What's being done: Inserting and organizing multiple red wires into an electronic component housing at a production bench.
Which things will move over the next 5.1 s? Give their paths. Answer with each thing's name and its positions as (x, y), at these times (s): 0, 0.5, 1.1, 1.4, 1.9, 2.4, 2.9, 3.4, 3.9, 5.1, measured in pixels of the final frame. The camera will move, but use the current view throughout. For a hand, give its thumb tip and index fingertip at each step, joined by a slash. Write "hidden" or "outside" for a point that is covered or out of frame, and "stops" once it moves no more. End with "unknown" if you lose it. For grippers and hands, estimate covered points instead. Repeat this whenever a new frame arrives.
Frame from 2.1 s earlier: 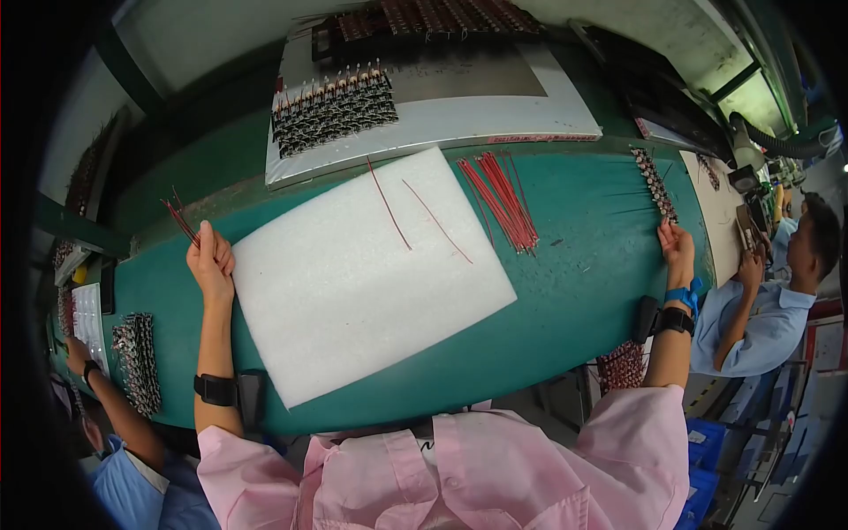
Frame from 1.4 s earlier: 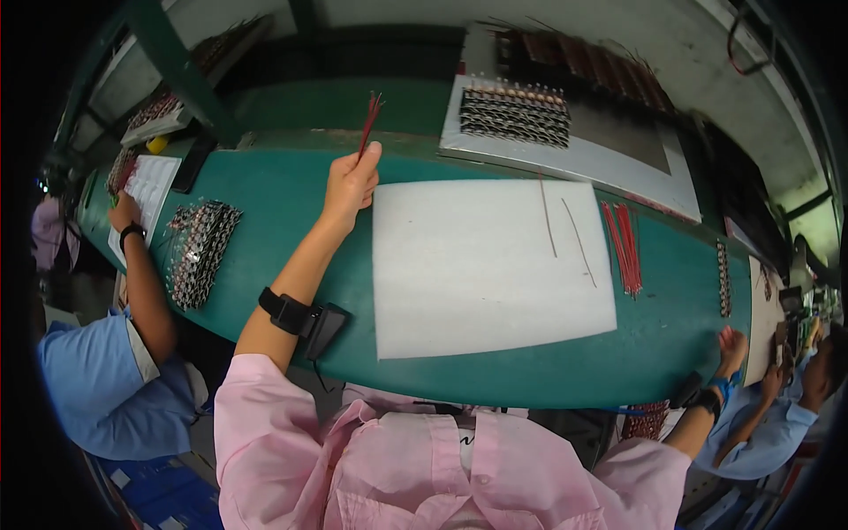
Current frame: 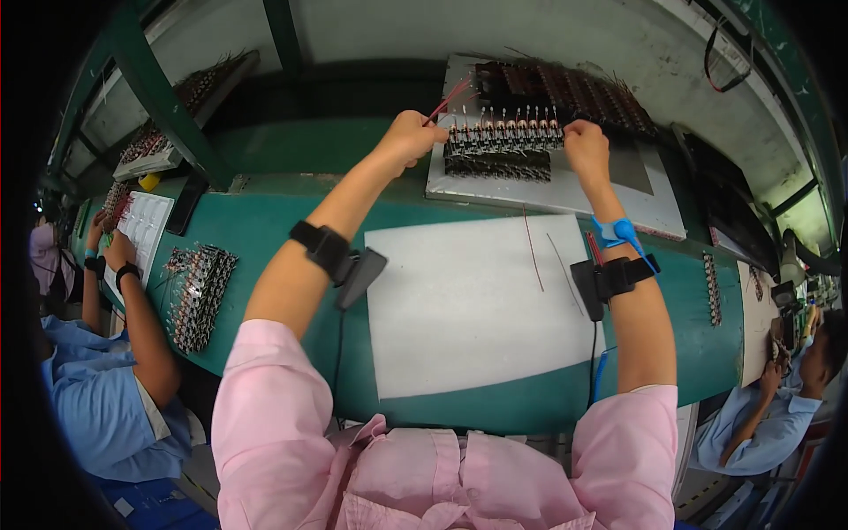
bundle of red wires: (439, 109) (433, 368) (482, 332) (505, 231) (511, 220) (528, 271) (527, 279) (500, 293) (492, 332) (489, 330)
black circuit board strip: (505, 135) (463, 296) (483, 248) (483, 248) (483, 248) (483, 248) (483, 248) (483, 248) (476, 253) (471, 254)
single red wire: hidden hidden hidden (520, 230) (547, 247) (557, 261) (561, 257) (563, 265) (558, 269) (552, 269)
left hand: (447, 136)/(434, 141) (450, 397)/(456, 388) (492, 351)/(495, 374) (522, 241)/(530, 262) (517, 245)/(522, 262) (518, 292)/(514, 293) (512, 295)/(504, 293) (495, 289)/(495, 283) (486, 319)/(487, 303) (481, 316)/(486, 304)
right hand: (573, 132)/(567, 130) (470, 241)/(459, 238) (527, 213)/(523, 209) (532, 289)/(526, 292) (515, 280)/(513, 281) (534, 285)/(531, 288) (521, 297)/(521, 294) stops

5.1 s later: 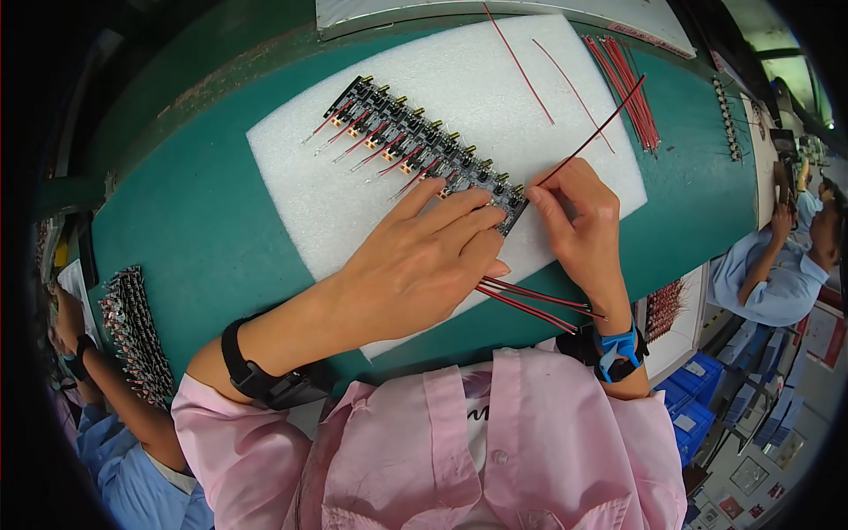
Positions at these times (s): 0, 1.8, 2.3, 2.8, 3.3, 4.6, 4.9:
bundle of red wires: (514, 295) hidden (505, 303) (502, 303) (356, 66) (487, 38) outside
black circuit board strip: (425, 151) hidden (410, 159) (406, 157) (443, 171) stops
single red wire: (592, 136) (602, 159) (598, 164) (565, 227) (505, 295) stops
single red wire: hidden hidden hidden hidden hidden (566, 102) (588, 72)
right hand: (535, 192)/(545, 190) (532, 197)/(540, 196) (520, 204)/(531, 208) (514, 209)/(520, 208) (545, 228)/(539, 218) (579, 168)/(578, 186) (581, 169)/(578, 182)

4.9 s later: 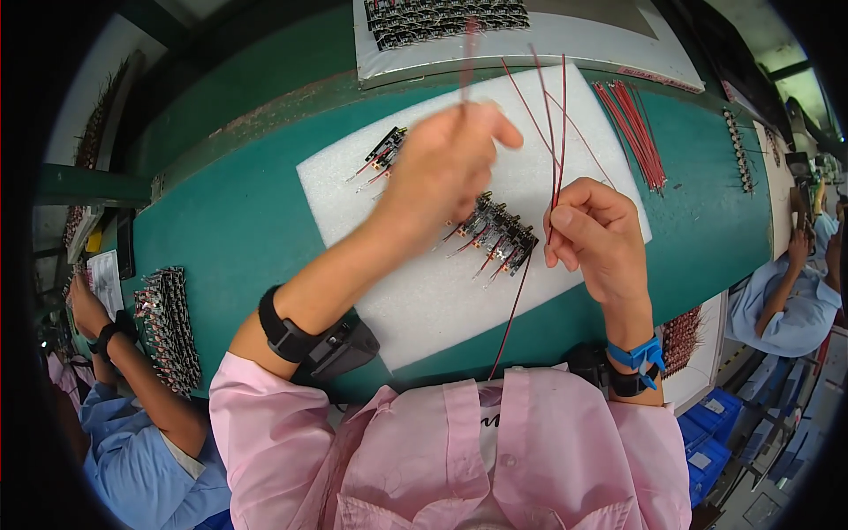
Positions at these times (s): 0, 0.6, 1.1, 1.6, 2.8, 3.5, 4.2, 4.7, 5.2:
bundle of red wires: (465, 95) (515, 174) (538, 193) (542, 223) (486, 180) (483, 179) (483, 210) (477, 208) (473, 209)
black circuit board strip: (470, 216) (470, 216) (470, 216) (470, 216) (437, 191) (432, 189) (413, 184) (401, 186) (396, 187)
single red wire: (562, 139) (593, 160) (591, 167) (599, 186) (577, 170) (575, 177) (564, 186) (558, 203) (558, 201)
left hand: (491, 100)/(514, 136) (524, 186)/(511, 202) (526, 222)/(516, 232) (514, 233)/(510, 219) (481, 190)/(456, 200) (476, 189)/(455, 199) (464, 214)/(453, 212) (452, 213)/(444, 213) (456, 217)/(444, 213)
right hand: (554, 212)/(554, 221) (557, 195)/(555, 202) (552, 203)/(548, 207) (537, 229)/(532, 222) (521, 213)/(525, 212) (519, 213)/(524, 215) (509, 220)/(515, 223) (503, 224)/(507, 226) (498, 225)/(504, 228)

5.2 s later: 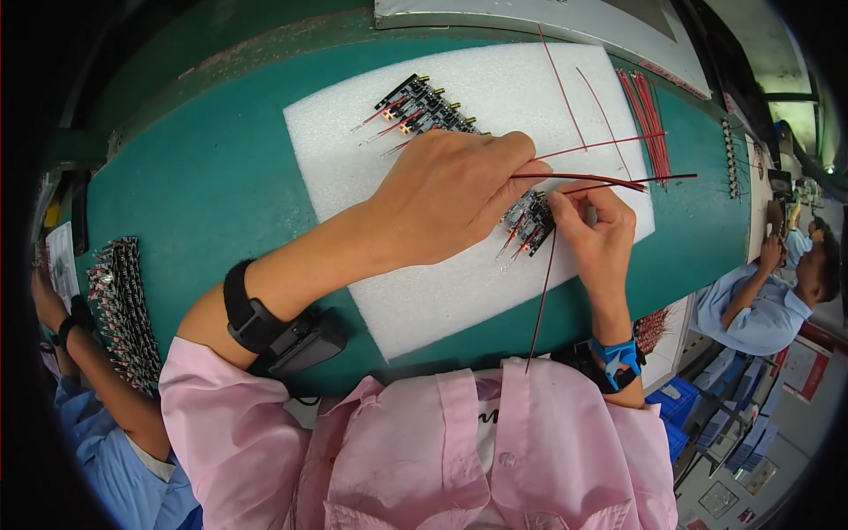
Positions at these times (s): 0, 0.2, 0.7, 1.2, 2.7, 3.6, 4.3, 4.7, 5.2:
bundle of red wires: (556, 175) (556, 175) (563, 174) hidden (531, 337) (531, 343) (524, 337) (633, 211) (649, 169)
black circuit board strip: (456, 129) (455, 127) (463, 125) hidden (469, 164) (470, 165) (466, 158) (470, 142) (470, 142)
single red wire: (628, 182) (628, 187) (633, 188) (620, 198) (615, 172) (614, 181) (636, 189) (735, 216) (712, 182)
right hand: (553, 199)/(559, 203) (555, 199)/(558, 201) (560, 198)/(564, 200) (553, 199)/(559, 203) (555, 213)/(563, 219) (553, 220)/(562, 234) (552, 220)/(556, 218) (644, 231)/(639, 225) unknown

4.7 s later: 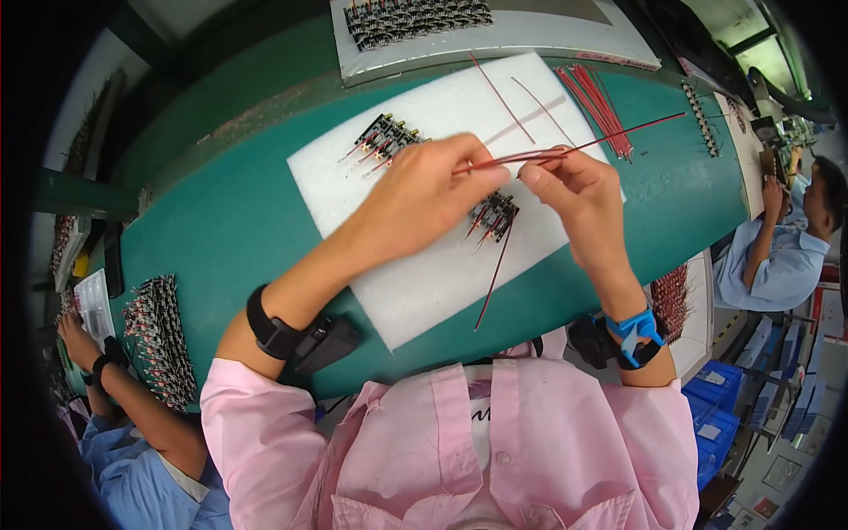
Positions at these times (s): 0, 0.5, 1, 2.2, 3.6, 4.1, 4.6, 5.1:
bundle of red wires: (501, 160) (519, 132) (503, 145) (467, 247) (495, 156) (475, 167) (519, 225) (525, 209)
black circuit board strip: (431, 172) (431, 172) (431, 172) (431, 168) (442, 166) (441, 164) (451, 161) (451, 158)
single red wire: (607, 136) (584, 123) (565, 112) (527, 140) (547, 123) (545, 128) (569, 108) (556, 109)
left hand: (490, 173)/(480, 175) (526, 159)/(514, 168) (498, 169)/(486, 174) (442, 237)/(433, 223) (473, 157)/(474, 152) (477, 175)/(474, 161) (493, 212)/(501, 194) (494, 205)/(511, 185)

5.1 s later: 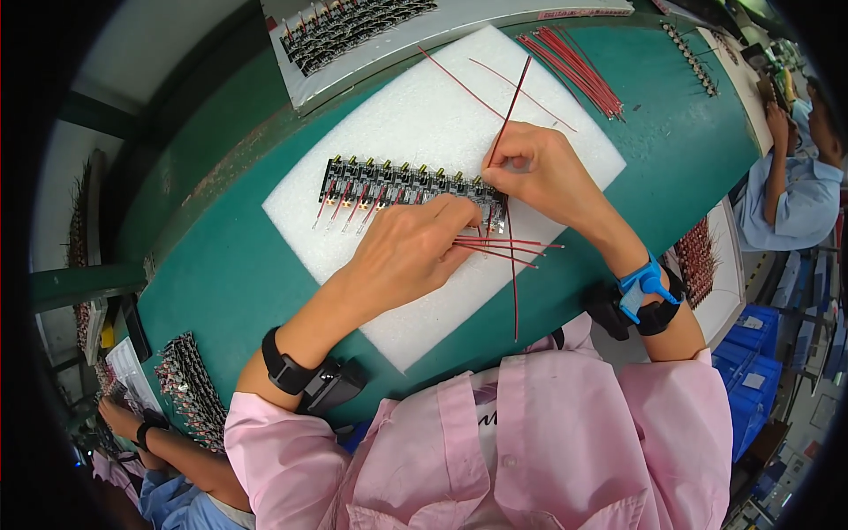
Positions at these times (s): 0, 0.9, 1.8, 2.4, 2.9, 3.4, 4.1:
bundle of red wires: (490, 245) (485, 244) (479, 249) (477, 250) (475, 250) (459, 266) (450, 273)
black circuit board strip: (413, 189) (412, 194) (406, 195) (404, 197) (403, 198) (396, 196) (387, 203)
single red wire: (509, 113) (499, 119) (488, 143) (484, 133) (487, 151) (493, 163) (475, 201)
right hand: (493, 175)/(497, 173) (491, 178)/(500, 178) (487, 185)/(490, 181) (482, 189)/(486, 184) (483, 189)/(486, 184) (480, 196)/(480, 190) (471, 202)/(467, 196)

